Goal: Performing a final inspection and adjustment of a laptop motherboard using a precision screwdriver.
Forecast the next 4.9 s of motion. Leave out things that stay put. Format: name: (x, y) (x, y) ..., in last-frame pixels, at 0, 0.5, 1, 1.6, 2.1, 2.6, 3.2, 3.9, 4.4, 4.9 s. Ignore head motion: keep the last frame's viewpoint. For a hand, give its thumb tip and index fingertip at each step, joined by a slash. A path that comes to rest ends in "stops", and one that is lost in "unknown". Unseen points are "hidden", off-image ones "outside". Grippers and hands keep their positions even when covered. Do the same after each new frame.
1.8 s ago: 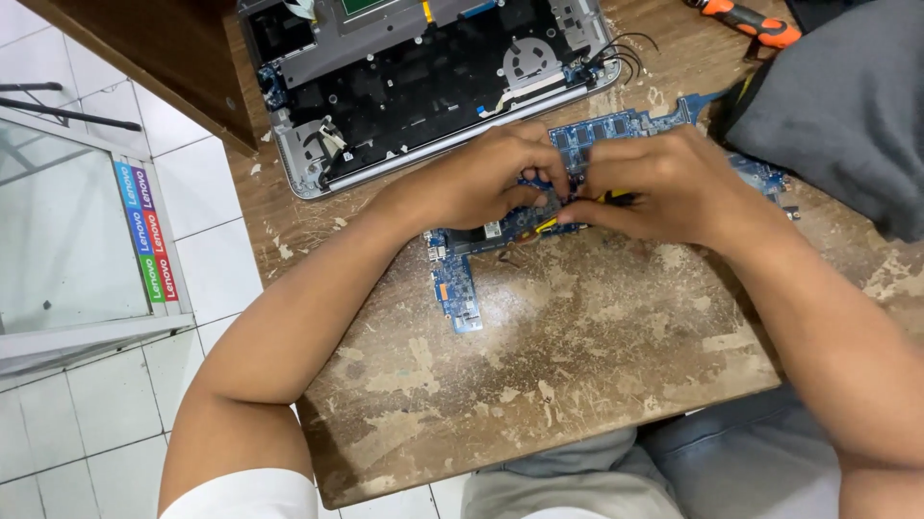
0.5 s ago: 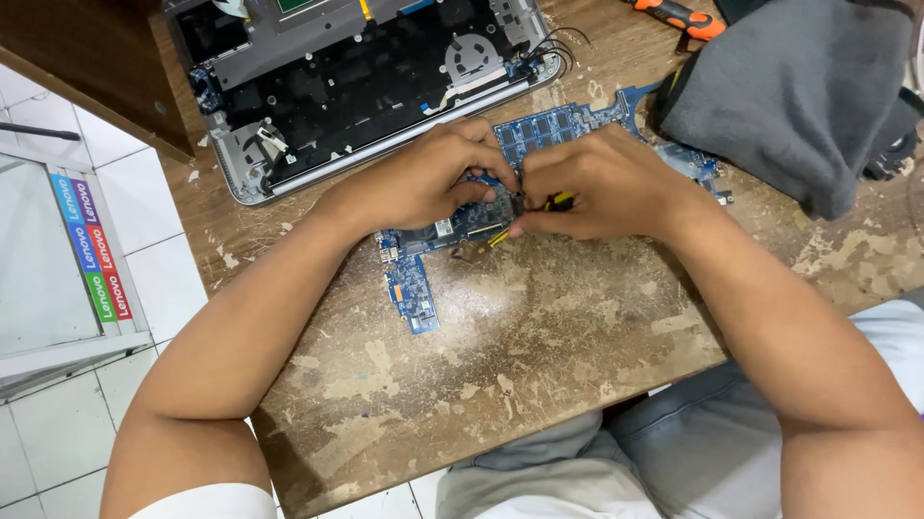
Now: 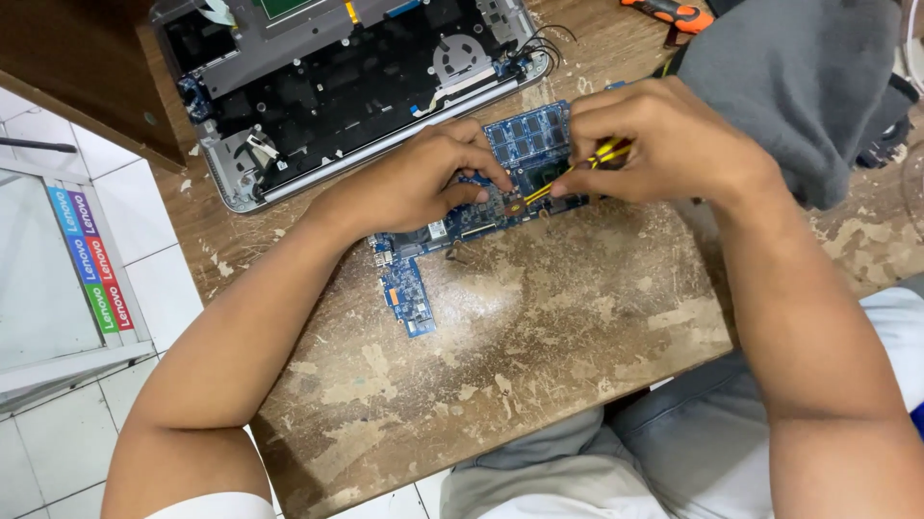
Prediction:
blue laptop motherboard: (508, 200) (512, 201) (503, 201) (510, 202) (508, 206) (489, 234) (492, 227) (489, 225) (357, 274) (291, 313)
small yellow and red brush: (588, 164) (588, 176) (581, 161) (588, 183) (610, 154) (608, 166) (610, 166) (600, 158) (595, 174) (688, 204)
left hand: (488, 203)/(509, 193) (487, 201)/(511, 193) (486, 202)/(507, 194) (489, 202)/(507, 195) (486, 206)/(511, 199) (508, 271)/(495, 235) (520, 265)/(546, 164) (514, 273)/(543, 164) (386, 312)/(387, 202) (319, 350)/(303, 244)
right hand: (554, 186)/(597, 164) (552, 201)/(597, 174) (551, 178)/(592, 165) (554, 219)/(593, 190) (582, 176)/(622, 155) (586, 185)/(596, 180) (589, 189)/(613, 183) (563, 180)/(586, 171) (565, 172)/(579, 170) (527, 130)/(543, 134)

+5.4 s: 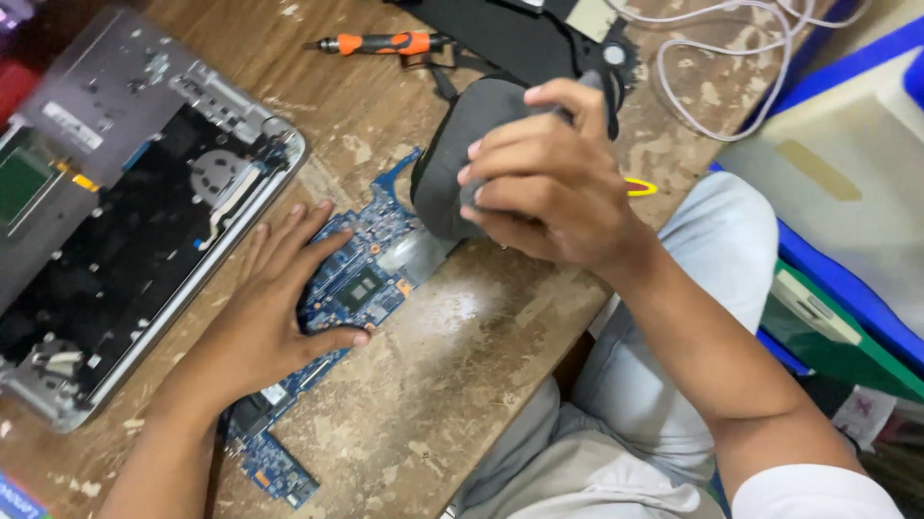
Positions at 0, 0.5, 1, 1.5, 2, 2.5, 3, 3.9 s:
blue laptop motherboard: (329, 303) (412, 254) (435, 243) stops
gray and yellow microfiber cloth: (484, 137) (629, 125) (635, 154) (631, 163) (631, 163) (633, 161) (626, 169) (625, 174)
left hand: (364, 342)/(352, 232) (442, 294)/(453, 182) (470, 284)/(485, 172) (476, 284)/(492, 174) (481, 286)/(497, 175) (481, 285)/(497, 170) (478, 288)/(495, 173) (481, 288)/(497, 164)
right hand: (468, 196)/(488, 198) (554, 185)/(565, 176) (500, 223)/(490, 217) (505, 231)/(486, 228) (507, 218)/(488, 220) (501, 225)/(486, 211) (500, 216)/(495, 219) (476, 226)/(488, 236)

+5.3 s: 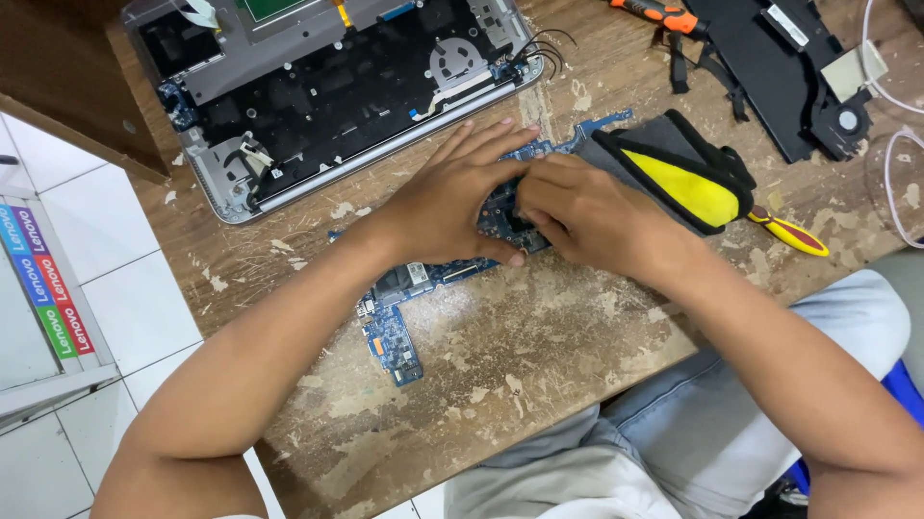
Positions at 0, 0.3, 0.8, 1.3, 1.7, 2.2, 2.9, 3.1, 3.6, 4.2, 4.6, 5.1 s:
gray and yellow microfiber cloth: (666, 173) (667, 170) (667, 173) (668, 168) (670, 169) (674, 169) (678, 167) (679, 167) (689, 172) (726, 48) (675, 98) (661, 112)
left hand: (531, 267)/(546, 153) (532, 268)/(548, 154) (529, 268)/(550, 155) (529, 264)/(546, 158) (532, 265)/(550, 151) (536, 266)/(547, 147) (531, 266)/(549, 148) (531, 268)/(551, 152) (533, 267)/(550, 145) (524, 262)/(540, 130) (519, 261)/(522, 115) (517, 251)/(524, 176)
right hand: (524, 210)/(536, 220) (531, 211)/(542, 223) (523, 214)/(534, 224) (534, 232)/(553, 237) (531, 220)/(551, 233) (541, 211)/(559, 209) (549, 216)/(561, 213) (557, 220)/(566, 220) (557, 207)/(590, 199) (615, 113)/(617, 105) (548, 175)/(554, 183) (561, 209)/(543, 196)

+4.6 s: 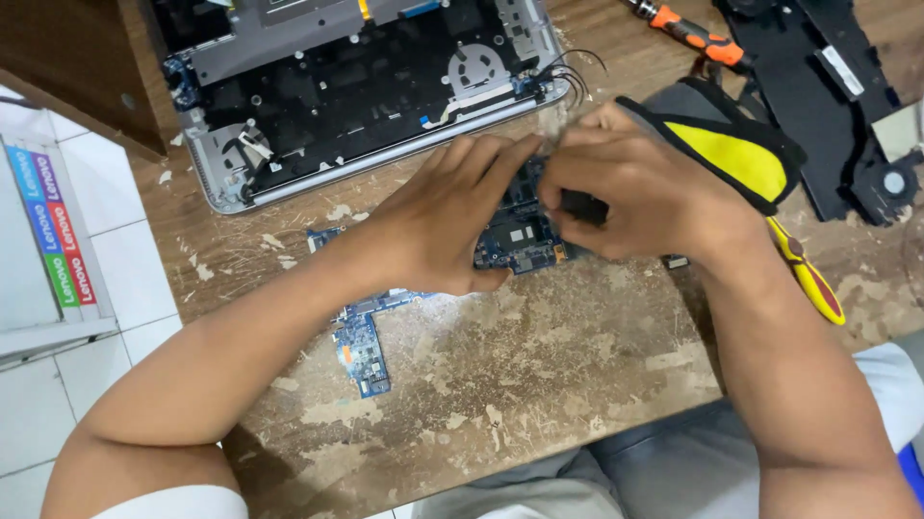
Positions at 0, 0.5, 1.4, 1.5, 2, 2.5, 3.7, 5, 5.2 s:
gray and yellow microfiber cloth: (700, 144) (684, 152) (670, 173) (679, 166) (664, 181) (663, 179) (683, 174) (666, 176) (674, 176)
left hand: (511, 289)/(533, 137) (510, 279)/(528, 201) (512, 280)/(541, 180) (512, 281)/(541, 168) (513, 281)/(539, 173) (517, 281)/(536, 173) (523, 280)/(543, 155) (521, 280)/(546, 161) (524, 279)/(544, 154)
right hand: (553, 205)/(558, 216) (564, 239)/(546, 223) (534, 239)/(538, 237) (554, 230)/(558, 230) (506, 227)/(524, 236) (509, 231)/(507, 231) (549, 236)/(545, 232) (512, 230)/(518, 233) (529, 236)/(531, 234)

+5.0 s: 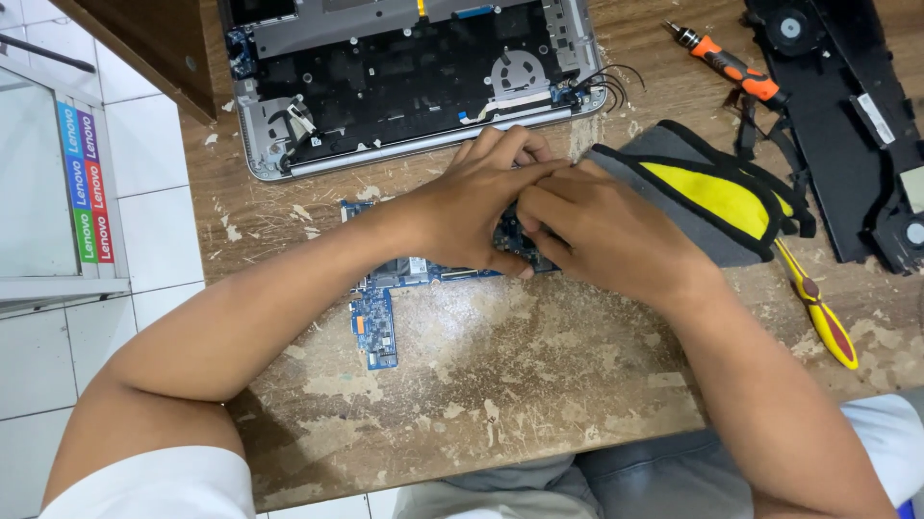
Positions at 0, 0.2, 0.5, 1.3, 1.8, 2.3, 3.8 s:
gray and yellow microfiber cloth: (690, 193) (698, 194) (692, 193) (685, 194) (688, 195) (707, 186) (716, 180)
right hand: (534, 229)/(539, 232) (548, 238)/(551, 235) (536, 225)/(540, 229) (523, 227)/(536, 238) (530, 240)/(544, 243) (555, 224)/(561, 227) (577, 236)/(581, 232)

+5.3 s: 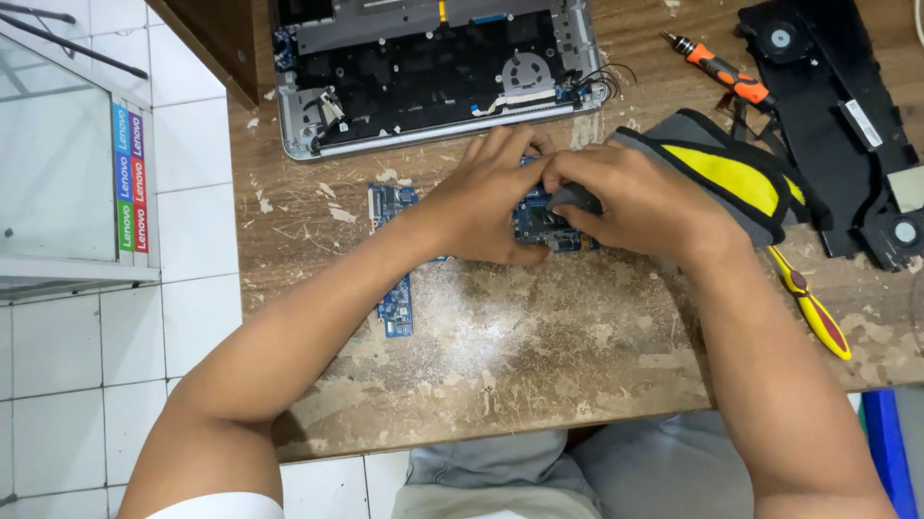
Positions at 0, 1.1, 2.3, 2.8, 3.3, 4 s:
gray and yellow microfiber cloth: (707, 174) (713, 166) (692, 174) (695, 177) (698, 178) (686, 181)
left hand: (542, 257)/(545, 195) (541, 256)/(563, 163) stops
right hand: (569, 213)/(547, 190) (585, 222)/(568, 205) (572, 235)/(559, 223) (569, 235)/(563, 228) (569, 236)/(573, 227) (553, 230)/(559, 221)

